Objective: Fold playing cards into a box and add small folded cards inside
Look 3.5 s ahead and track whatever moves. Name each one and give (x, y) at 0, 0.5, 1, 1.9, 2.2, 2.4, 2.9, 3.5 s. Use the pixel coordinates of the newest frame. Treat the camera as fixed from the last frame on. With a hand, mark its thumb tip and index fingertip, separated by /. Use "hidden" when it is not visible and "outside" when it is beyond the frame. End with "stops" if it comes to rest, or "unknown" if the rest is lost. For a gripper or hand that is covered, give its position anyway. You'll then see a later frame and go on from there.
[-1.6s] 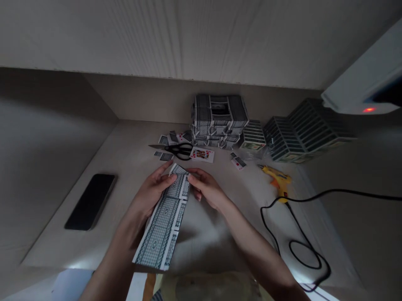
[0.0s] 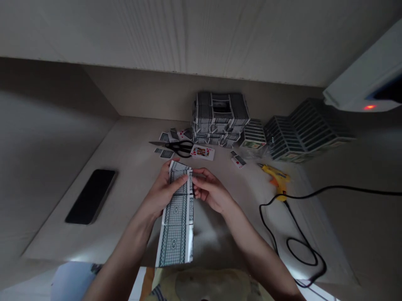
patterned playing-card box (unfinished tray): (177, 216) (192, 212) (203, 201) (206, 182) (203, 187) stops
left hand: (189, 175)/(181, 160) (199, 170)/(188, 150) (201, 173)/(202, 163) (176, 153)/(191, 144) (179, 153)/(197, 151) (179, 152)/(198, 152) (181, 153)/(203, 156) (181, 156)/(198, 157)
right hand: (193, 181)/(192, 173) (200, 187)/(200, 171) (214, 183)/(207, 178) (228, 163)/(225, 157) unknown

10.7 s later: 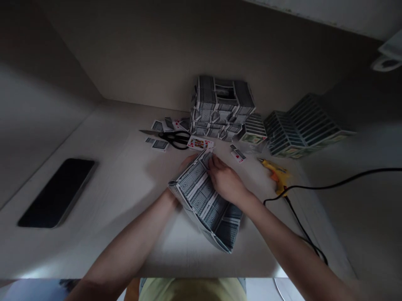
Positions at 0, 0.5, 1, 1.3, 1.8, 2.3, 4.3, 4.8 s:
right hand: (210, 171)/(208, 160) (211, 171)/(210, 161) (210, 172)/(208, 174) (209, 170)/(209, 170) (209, 169)/(208, 171) (211, 169)/(209, 171) (203, 165)/(202, 159) (205, 166)/(203, 169)

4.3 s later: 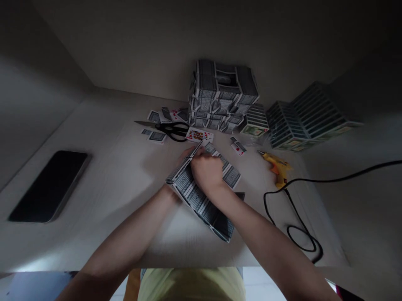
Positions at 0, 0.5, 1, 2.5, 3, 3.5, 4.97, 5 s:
patterned playing-card box (unfinished tray): (204, 190) (204, 189) (205, 189) (208, 190) (202, 195) (193, 175) (201, 174) (201, 174)
right hand: (202, 158)/(201, 152) (204, 159)/(202, 162) (211, 161)/(207, 161) (206, 163)/(215, 144) (203, 169)/(201, 155) (209, 154)/(207, 147) (215, 150)/(213, 149) (214, 150)/(213, 149)

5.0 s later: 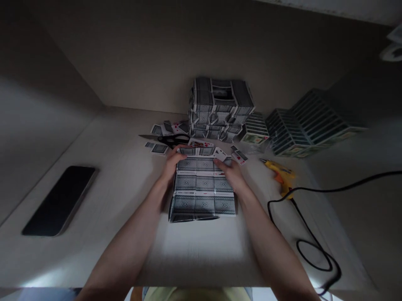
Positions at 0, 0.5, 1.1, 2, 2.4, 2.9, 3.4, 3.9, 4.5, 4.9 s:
patterned playing-card box (unfinished tray): (202, 185) (198, 176) (201, 169) (205, 187) (204, 192) (209, 208) (208, 213) (206, 209) (210, 211) (209, 207)
left hand: (185, 157)/(190, 149) (174, 152)/(177, 146) (145, 144)/(168, 144) (179, 145)/(192, 146) (188, 161)/(196, 148) (201, 169)/(206, 160) (201, 166)/(196, 166) (197, 160)/(194, 159) (196, 164)/(198, 167) (192, 169)/(198, 161)
right hand: (215, 160)/(214, 159) (216, 161)/(212, 158) (229, 158)/(229, 153) (223, 159)/(222, 152) (245, 149)/(222, 156) (213, 167)/(210, 168) (207, 167)/(205, 170) (212, 166)/(206, 166) (212, 166)/(204, 166) (212, 165)/(203, 166)

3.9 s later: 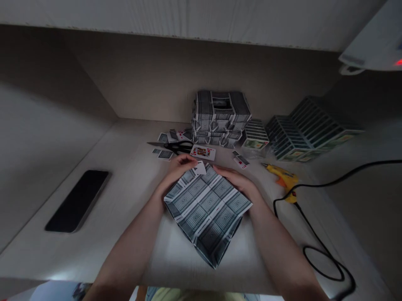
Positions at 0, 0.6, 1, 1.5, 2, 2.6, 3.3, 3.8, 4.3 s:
patterned playing-card box (unfinished tray): (208, 210) (212, 212) (211, 208) (208, 209) (208, 211) (210, 219) (212, 223) (212, 222) (207, 172)
left hand: (199, 164)/(196, 163) (198, 168)/(201, 170) (195, 172)/(200, 164) (195, 163)/(198, 155) (199, 163)/(201, 160) (204, 166)/(211, 163) (205, 169)/(210, 176) (205, 169)/(208, 177) (180, 147)/(189, 154)
right hand: (213, 169)/(208, 170) (213, 169)/(206, 170) (213, 168)/(205, 169) (214, 175)/(207, 166) (214, 173)/(205, 166) (213, 174)/(209, 170) (213, 175)/(210, 171) (218, 158)/(217, 167) (238, 149)/(223, 152)

